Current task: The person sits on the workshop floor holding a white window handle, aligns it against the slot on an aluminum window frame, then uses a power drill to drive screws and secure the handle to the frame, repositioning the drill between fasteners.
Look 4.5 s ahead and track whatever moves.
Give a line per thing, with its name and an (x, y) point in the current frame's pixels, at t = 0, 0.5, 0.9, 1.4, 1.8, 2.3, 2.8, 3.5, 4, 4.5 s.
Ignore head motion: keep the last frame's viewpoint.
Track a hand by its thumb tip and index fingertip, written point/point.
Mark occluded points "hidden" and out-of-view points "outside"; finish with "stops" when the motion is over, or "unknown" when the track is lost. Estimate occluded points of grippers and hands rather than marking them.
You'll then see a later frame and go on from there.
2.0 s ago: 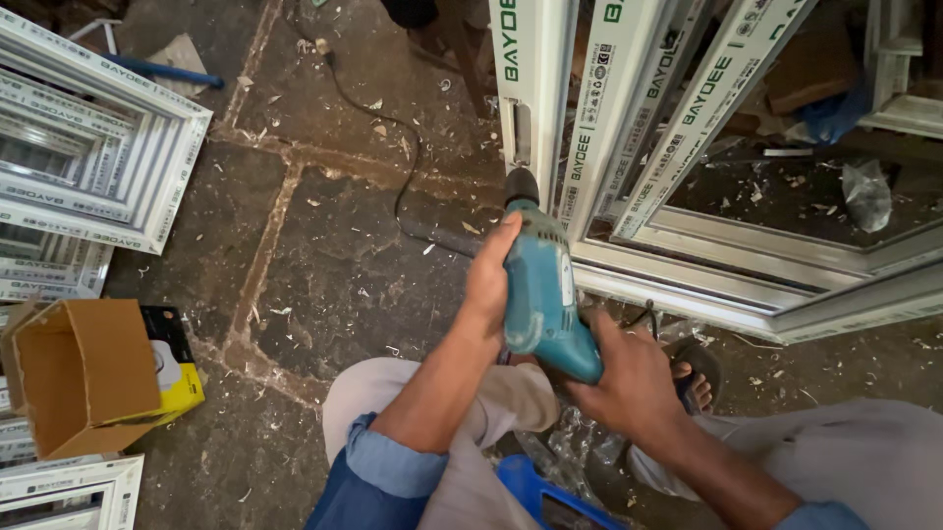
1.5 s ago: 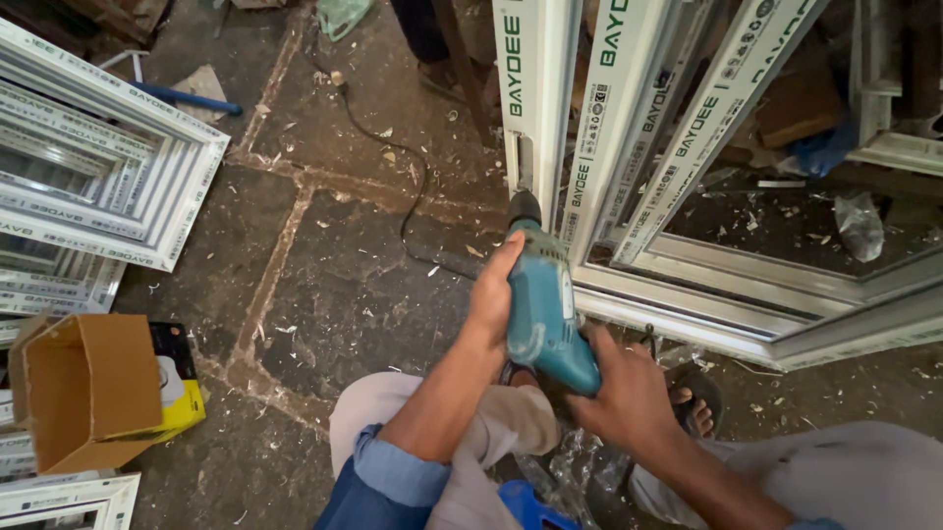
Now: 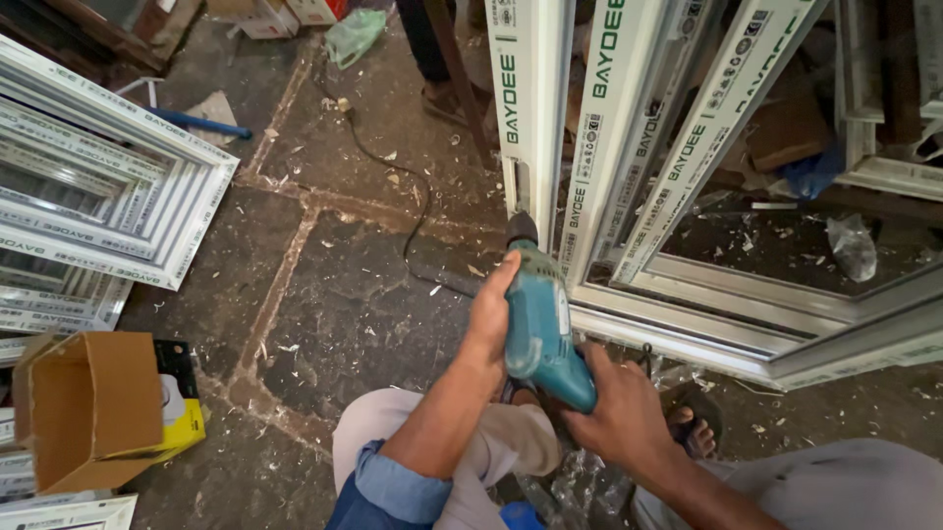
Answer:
teal power drill: (539, 321) (545, 336) (551, 349) (534, 417) (523, 415) (530, 407) (553, 360) (558, 336) (554, 331) (546, 331)
left hand: (513, 258)/(541, 275) (518, 270)/(543, 283) (436, 235)/(480, 260) (520, 244)/(489, 204) (531, 222)/(514, 206) (532, 224)/(519, 210) (452, 195)/(468, 236) (559, 301)/(539, 320) (546, 275)/(559, 299) (542, 271)/(554, 294)
right hand: (559, 404)/(579, 348) (569, 430)/(583, 357) (569, 448)/(592, 380) (596, 511)/(598, 427) (590, 513)/(593, 424) (592, 506)/(596, 422) (597, 460)/(608, 384) (597, 431)/(607, 359) (590, 426)/(596, 354) (576, 429)/(588, 358)

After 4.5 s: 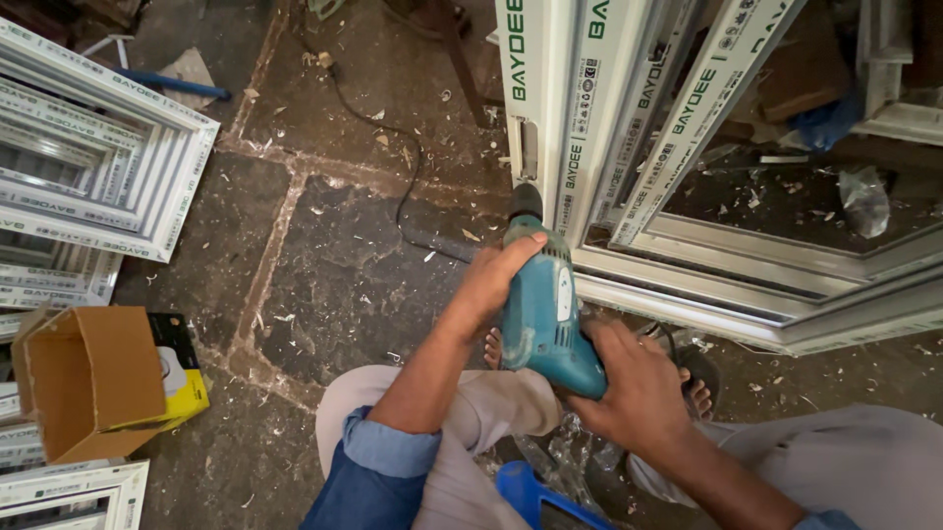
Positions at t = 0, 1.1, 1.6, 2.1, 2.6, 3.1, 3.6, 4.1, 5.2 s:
left hand: (536, 237)/(549, 260) (533, 234)/(542, 261) (532, 232)/(546, 255) (535, 233)/(544, 265) (531, 231)/(540, 265) (530, 232)/(536, 257) (526, 232)/(532, 253) (532, 234)/(530, 258) (530, 233)/(532, 243)
right hand: (571, 397)/(585, 326) (559, 391)/(587, 309) (550, 386)/(579, 321) (547, 389)/(581, 335) (546, 387)/(581, 332) (546, 389)/(577, 336) (547, 393)/(573, 317) (545, 398)/(576, 309) (549, 383)/(579, 321)

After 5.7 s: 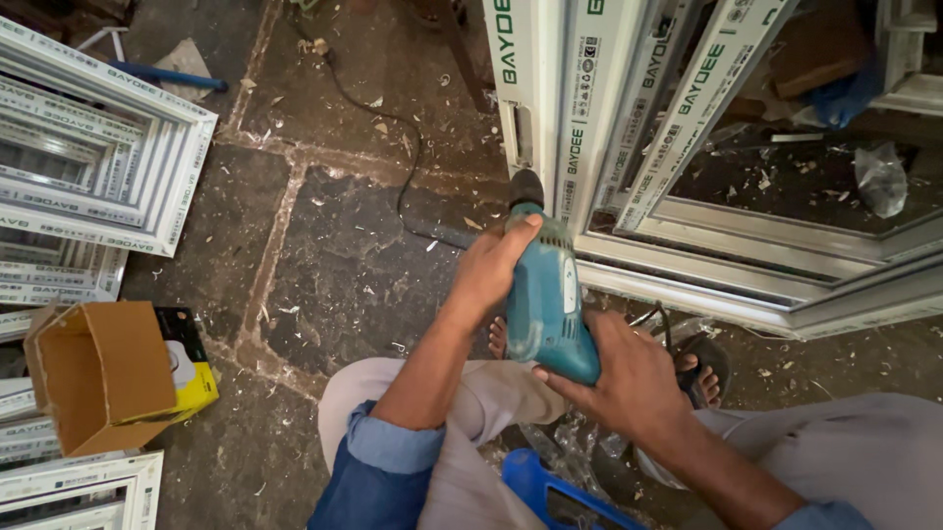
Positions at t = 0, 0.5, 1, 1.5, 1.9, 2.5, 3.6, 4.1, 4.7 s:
right hand: (544, 377)/(586, 322) (543, 374)/(588, 329) (542, 374)/(585, 329) (540, 373)/(583, 332) (540, 383)/(578, 335) (536, 378)/(578, 332) (532, 379)/(572, 333) (529, 379)/(571, 336) (524, 380)/(563, 336)

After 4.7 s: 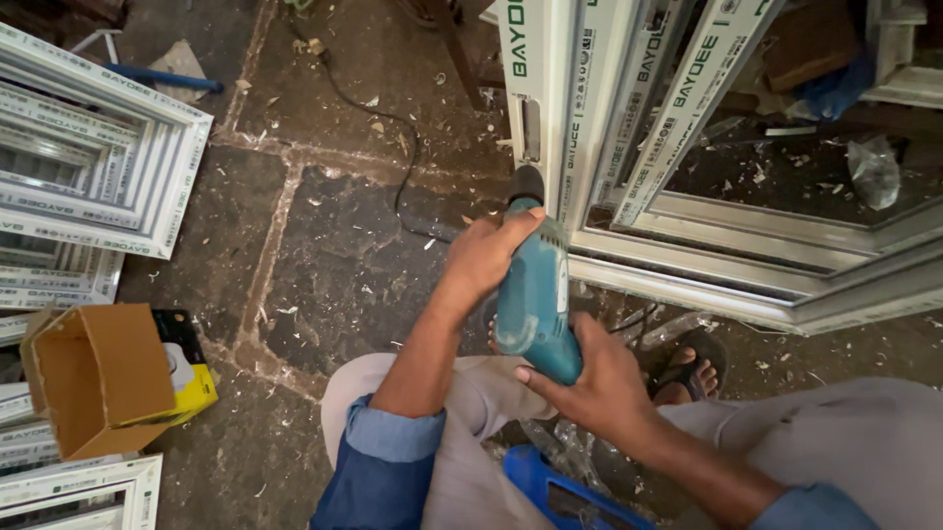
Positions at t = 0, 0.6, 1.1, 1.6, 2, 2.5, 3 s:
teal power drill: (535, 286) (540, 305) (547, 313) (589, 347) (594, 340) (604, 361) (614, 350)
left hand: (534, 211)/(524, 240) (550, 261)/(525, 260) (486, 205)/(460, 270) (521, 219)/(526, 167) (543, 187)/(525, 153) (536, 148)/(537, 140) (511, 139)/(507, 139)
right hand: (523, 374)/(562, 329) (536, 381)/(551, 342) (558, 396)/(562, 351) (581, 382)/(576, 380) (578, 378)/(582, 373) (596, 391)/(594, 391) (595, 372)/(596, 371)

